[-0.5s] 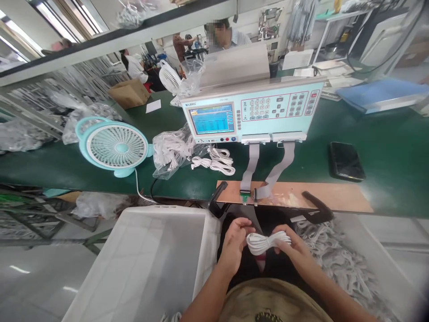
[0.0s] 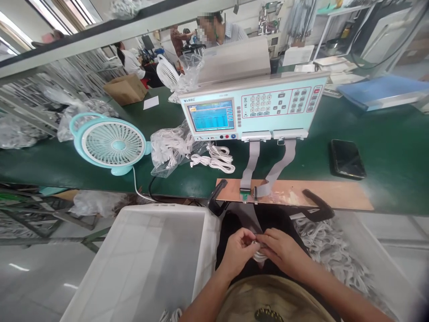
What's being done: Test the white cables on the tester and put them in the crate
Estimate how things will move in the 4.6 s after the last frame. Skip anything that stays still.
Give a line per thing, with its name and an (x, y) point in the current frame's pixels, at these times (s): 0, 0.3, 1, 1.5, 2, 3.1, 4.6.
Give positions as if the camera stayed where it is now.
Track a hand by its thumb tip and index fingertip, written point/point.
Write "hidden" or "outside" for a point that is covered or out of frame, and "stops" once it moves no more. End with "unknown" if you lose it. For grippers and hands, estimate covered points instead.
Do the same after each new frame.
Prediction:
coiled white cable: (259, 253) (258, 270) (262, 267) (259, 227) (256, 221) hidden hidden
left hand: (260, 247)/(256, 242) (260, 260)/(253, 252) (260, 261)/(259, 256) (255, 216)/(255, 223) (251, 214)/(251, 221) (233, 211)/(236, 216) (158, 260)/(158, 247)
right hand: (263, 247)/(256, 243) (262, 263)/(253, 259) (266, 256)/(262, 258) (258, 210)/(259, 219) (255, 207)/(255, 213) unknown

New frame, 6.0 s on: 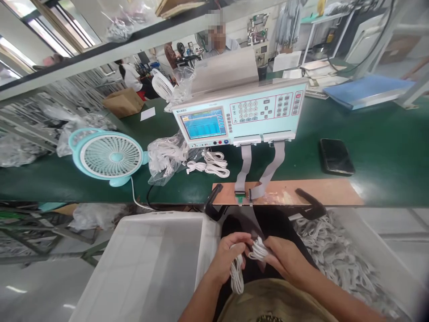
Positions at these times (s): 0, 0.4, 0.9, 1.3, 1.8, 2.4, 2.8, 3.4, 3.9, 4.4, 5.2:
coiled white cable: (259, 250) (258, 264) (254, 257) (249, 230) (251, 227) (246, 224) (247, 224) (246, 224) (246, 222) (246, 224) (309, 237)
coiled white cable: (237, 274) (238, 277) (242, 272) (242, 249) (235, 244) (233, 240) (234, 239) (237, 239) (237, 239) (240, 245) (246, 255)
left hand: (250, 247)/(253, 239) (259, 248)/(257, 251) (254, 235)/(251, 241) (247, 214)/(247, 219) (245, 214)/(246, 220) (241, 210)/(241, 219) (241, 209)/(242, 218) (242, 207)/(243, 217) (241, 207)/(244, 215) (243, 204)/(241, 216) (237, 219)/(243, 228)
right hand: (264, 254)/(266, 256) (260, 258)/(264, 258) (256, 247)/(256, 252) (252, 212)/(254, 218) (250, 210)/(253, 217) (248, 208)/(253, 216) (249, 208)/(253, 216) (248, 208)/(251, 215) (247, 208)/(247, 211) (246, 210)/(248, 210) (298, 236)/(302, 233)

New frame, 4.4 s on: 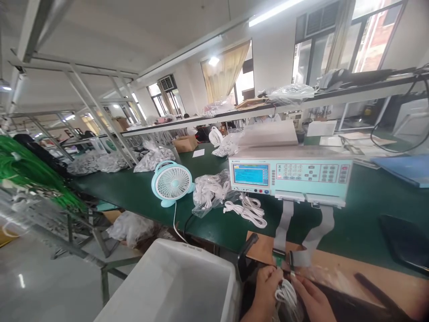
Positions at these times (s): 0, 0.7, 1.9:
coiled white cable: (288, 297) outside hidden
coiled white cable: outside outside (301, 310)
left hand: (284, 267)/(280, 283) (279, 284)/(286, 301) (292, 293)/(294, 301)
right hand: (290, 276)/(289, 278) outside (298, 286)/(298, 298)

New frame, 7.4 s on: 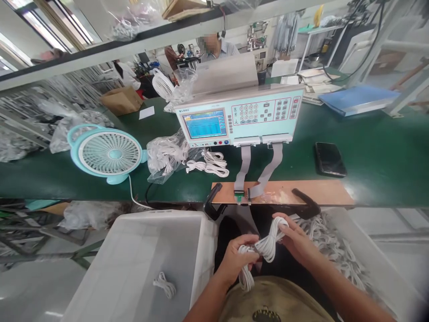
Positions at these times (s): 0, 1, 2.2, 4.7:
coiled white cable: (269, 241) (259, 240) (251, 222) hidden
coiled white cable: (245, 274) (242, 256) (230, 236) (248, 254)
left hand: (257, 254)/(257, 242) (256, 227)/(257, 232) (241, 208)/(241, 218) (244, 219)/(247, 226)
right hand: (281, 224)/(275, 218) (262, 225)/(258, 230) (248, 204)/(246, 209) unknown

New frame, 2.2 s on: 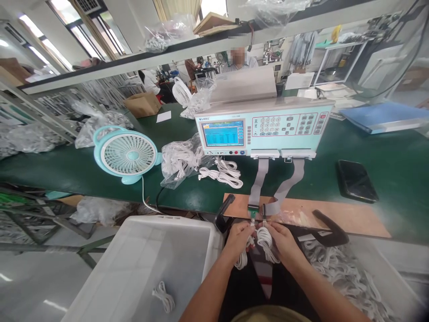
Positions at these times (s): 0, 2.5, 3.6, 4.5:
coiled white cable: (242, 257) (263, 282) (265, 249) (260, 242)
left hand: (256, 226)/(255, 237) (259, 239)/(262, 247) (263, 233)/(261, 237) (255, 224)/(255, 237)

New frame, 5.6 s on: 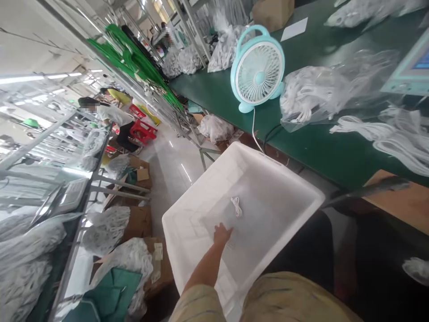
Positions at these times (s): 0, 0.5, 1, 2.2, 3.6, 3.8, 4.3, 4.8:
coiled white cable: (237, 207) hidden hidden outside (426, 286) outside outside (428, 284)
coiled white cable: hidden hidden hidden outside (399, 285) (392, 277) (381, 266) (385, 269)

